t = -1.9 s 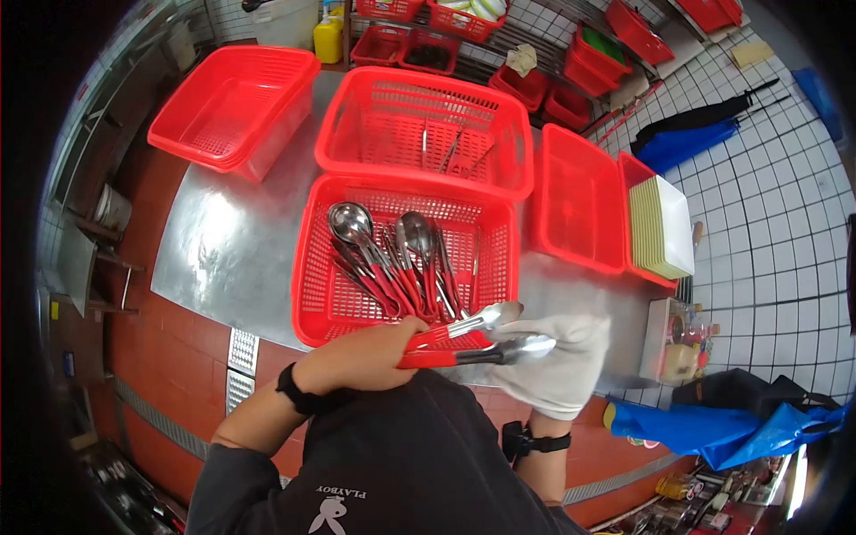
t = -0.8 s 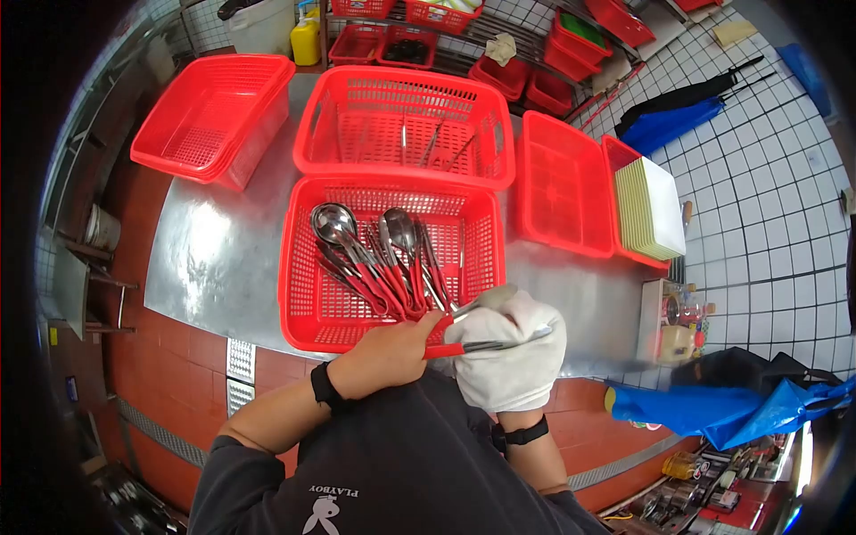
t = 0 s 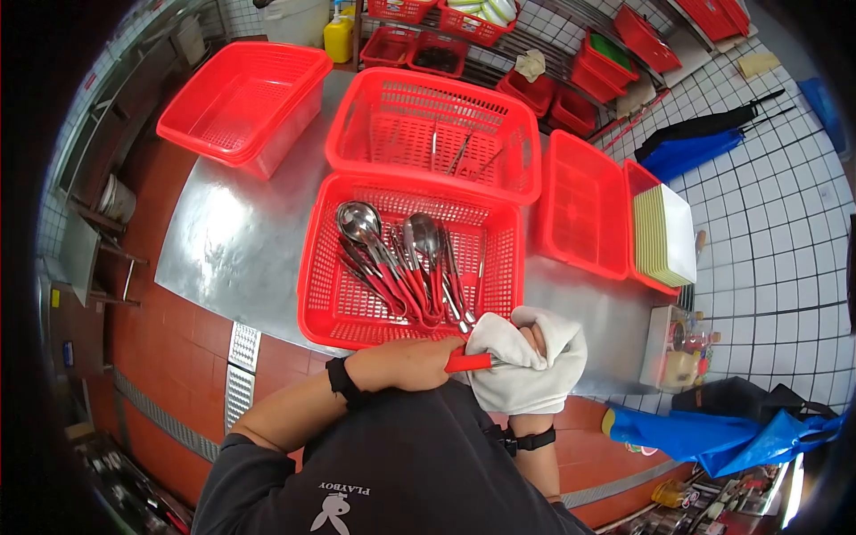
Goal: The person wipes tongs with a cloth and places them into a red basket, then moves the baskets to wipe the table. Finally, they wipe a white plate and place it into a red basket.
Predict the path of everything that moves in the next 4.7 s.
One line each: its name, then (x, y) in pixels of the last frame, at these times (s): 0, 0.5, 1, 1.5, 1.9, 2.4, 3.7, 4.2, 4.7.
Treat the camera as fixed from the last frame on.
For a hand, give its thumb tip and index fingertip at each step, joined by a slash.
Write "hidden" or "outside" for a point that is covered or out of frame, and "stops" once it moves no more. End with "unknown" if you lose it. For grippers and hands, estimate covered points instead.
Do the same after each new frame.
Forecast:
white cloth: (528, 361) (552, 367) (556, 359) (584, 375) (528, 372) (563, 369) (565, 398) stops
red-handled metal tongs: (484, 358) (490, 368) (487, 348) (467, 361) (472, 347) (444, 319) hidden hidden hidden
left hand: (452, 373)/(463, 349) (445, 384)/(461, 355) (432, 377)/(455, 335) (420, 396)/(442, 366) (429, 383)/(441, 349) (408, 363)/(413, 327) (342, 376)/(363, 357) (285, 518)/(295, 534) outside
right hand: (548, 327)/(546, 342) (554, 334)/(560, 333) (548, 326)/(553, 331) (594, 344)/(602, 335) (503, 352)/(523, 340) (556, 354)/(559, 350) (569, 379)/(564, 384) (580, 387)/(573, 388) (542, 395)/(554, 391)

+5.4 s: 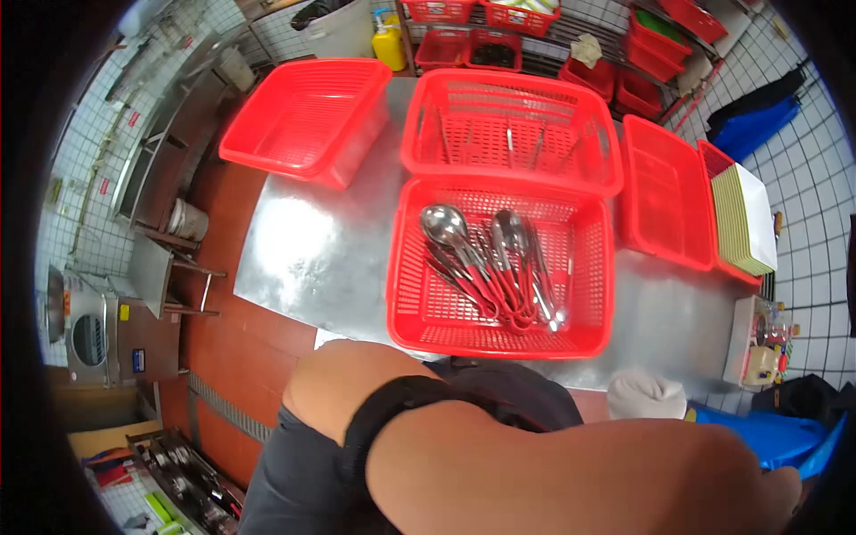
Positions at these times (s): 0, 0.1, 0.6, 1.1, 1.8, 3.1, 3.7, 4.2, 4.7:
white cloth: (646, 397) (644, 404) (649, 406) (649, 363) (612, 353) (614, 351) (621, 347) (623, 350) (620, 290)
red-handled metal tongs: (516, 148) (516, 148) (516, 148) (516, 148) (516, 148) (524, 155) (505, 159) (395, 233) (543, 259)
left hand: outside outside (596, 383)/(622, 376) (450, 264)/(463, 255) (542, 177)/(534, 169) (546, 180)/(528, 185) (513, 160)/(508, 141) (397, 287)/(395, 287) (498, 341)/(499, 323)
right hand: (642, 388)/(640, 386) (641, 388)/(639, 387) (655, 389)/(651, 390) (650, 351)/(653, 355) (603, 340)/(611, 343) (609, 339)/(619, 342) (621, 329)/(630, 330) (636, 309)/(631, 319) (604, 289)/(609, 271)

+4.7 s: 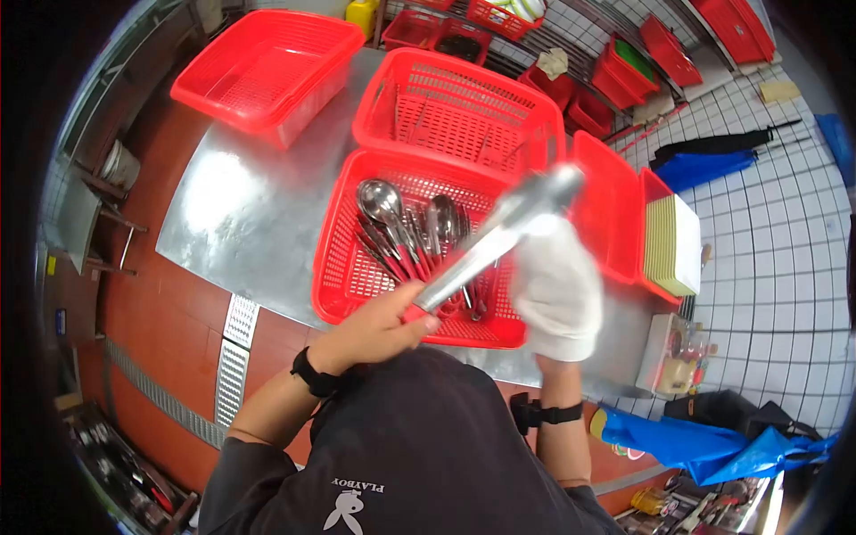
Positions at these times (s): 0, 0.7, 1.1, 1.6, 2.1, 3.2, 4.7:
white cloth: (555, 288) (556, 318) (583, 346) (577, 320) (594, 354) (542, 347) (541, 342)
red-handled metal tongs: (488, 247) (514, 348) (455, 283) (500, 328) (369, 244) (477, 241) hidden
left hand: (436, 323)/(436, 304) (446, 381)/(434, 360) (414, 338)/(413, 317) (458, 371)/(444, 352) (364, 305)/(354, 298) (493, 281)/(497, 271) (489, 170)/(474, 171)
right hand: (539, 284)/(546, 268) (590, 320)/(576, 306) (599, 335)/(588, 322) (610, 308)/(595, 290) (606, 342)/(603, 336) (508, 345)/(526, 341) (542, 328)/(539, 333)

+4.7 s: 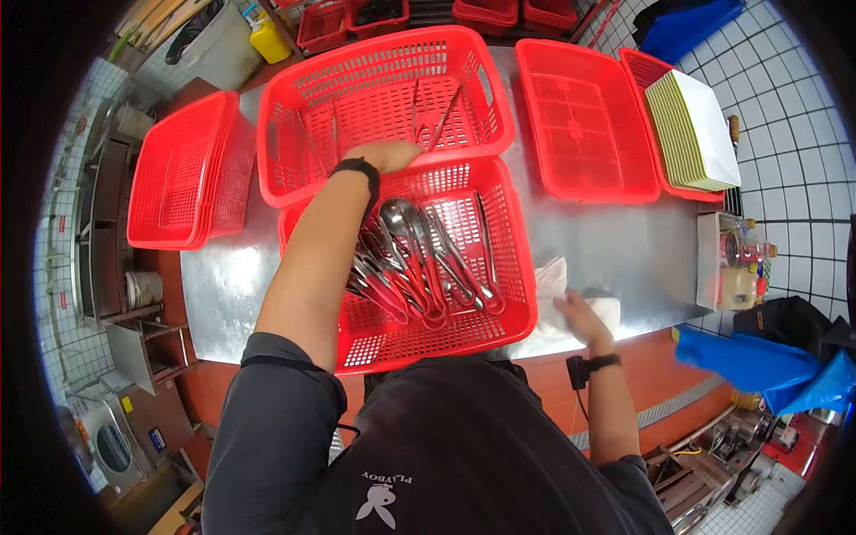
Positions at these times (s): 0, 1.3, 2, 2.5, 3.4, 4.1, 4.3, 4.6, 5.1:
white cloth: (564, 305) (564, 305) (564, 305) (564, 305) (564, 305) (576, 315) (574, 315) (610, 293) (626, 386)
red-handled metal tongs: (429, 116) (429, 116) (380, 127) (373, 128) (312, 88) (288, 300) (337, 268) (351, 273) (334, 277)
left hand: (420, 151)/(413, 153) (426, 153)/(414, 151) (424, 150)/(407, 149) (423, 152)/(408, 151) (271, 89)/(260, 80) (343, 341)/(340, 334) (351, 330)/(353, 319) (360, 341)/(360, 328) (351, 345)/(349, 341)
right hand: (555, 297)/(556, 300) (549, 297)/(566, 288) (549, 296)/(563, 292) (548, 295)/(557, 289) (546, 294)/(560, 286) (528, 326)/(554, 305) (532, 325)/(556, 304) (642, 306)/(621, 284) (637, 375)/(646, 344)

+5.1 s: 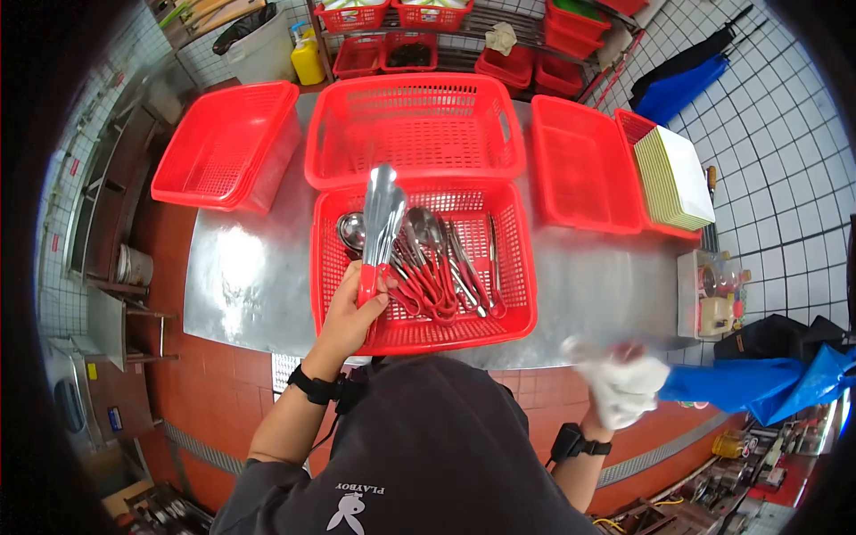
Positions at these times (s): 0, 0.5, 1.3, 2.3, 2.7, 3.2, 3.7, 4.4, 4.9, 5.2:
white cloth: (619, 381) (599, 365) (511, 327) (551, 312) (600, 332) (565, 352) (554, 352) (608, 358) (561, 355) (564, 359)
red-handled metal tongs: (379, 237) (397, 247) (509, 322) (510, 341) (494, 310) (514, 320) (520, 308) (427, 274) (432, 260) (432, 260)
left hand: (384, 296)/(383, 291) (403, 308)/(402, 300) (449, 377)/(467, 345) (442, 381)/(454, 359) (441, 371)/(453, 346) (463, 360)/(478, 339) (452, 345)/(463, 326) (399, 336)/(400, 321) (451, 331)/(452, 291) (429, 323)/(433, 291)
right hand: (630, 365)/(635, 344) (612, 360)/(622, 343) (507, 318)/(523, 300) (517, 308)/(520, 306) (598, 307)/(607, 306) (551, 316)/(555, 312) (632, 337)/(625, 339) (592, 333)/(605, 331) (550, 336)/(563, 334) (536, 344)/(551, 343)

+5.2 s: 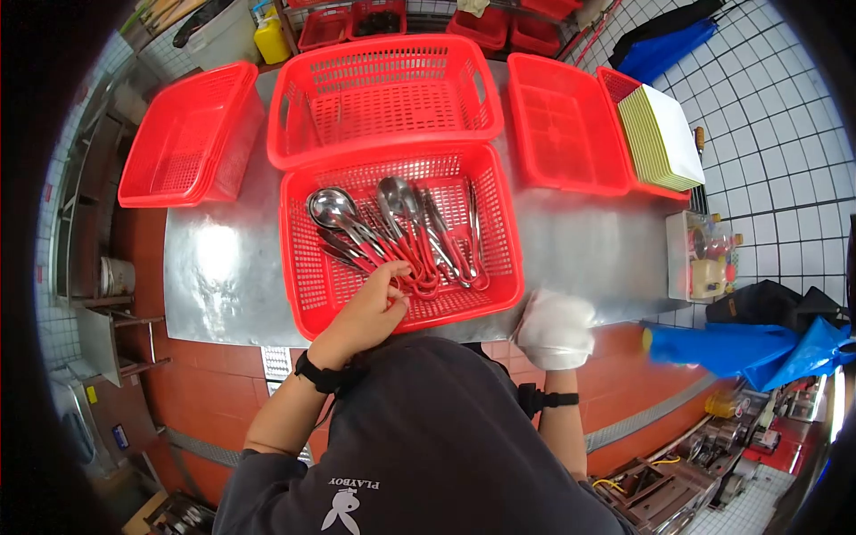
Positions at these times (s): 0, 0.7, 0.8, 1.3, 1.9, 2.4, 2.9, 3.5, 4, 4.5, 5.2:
white cloth: (555, 329) (527, 317) (528, 316) (529, 315) (541, 317) (517, 282) (450, 304) (557, 292) (667, 270) (545, 362) (518, 448)
red-handled metal tongs: (325, 120) (325, 120) (325, 120) (332, 124) (310, 128) (428, 268) (426, 313) (571, 331) (581, 306) (600, 395) (427, 511)
left hand: (408, 303)/(410, 268) (347, 124)/(341, 127) (354, 148)/(341, 150) (350, 160)/(342, 161) (283, 123)/(279, 117) (408, 329)/(409, 286) (424, 366)/(436, 334) (516, 366)/(515, 352) (546, 369)/(540, 355) (558, 427)/(558, 408) (447, 510)/(443, 492)
right hand: (524, 314)/(540, 313) (507, 306)/(512, 308) (506, 306)/(511, 307) (507, 307)/(511, 309) (520, 302)/(524, 302) (495, 275)/(503, 267) (440, 314)/(434, 271) (546, 305)/(551, 270) (636, 280)/(638, 259) (566, 362)/(551, 352) (544, 448)/(510, 414)

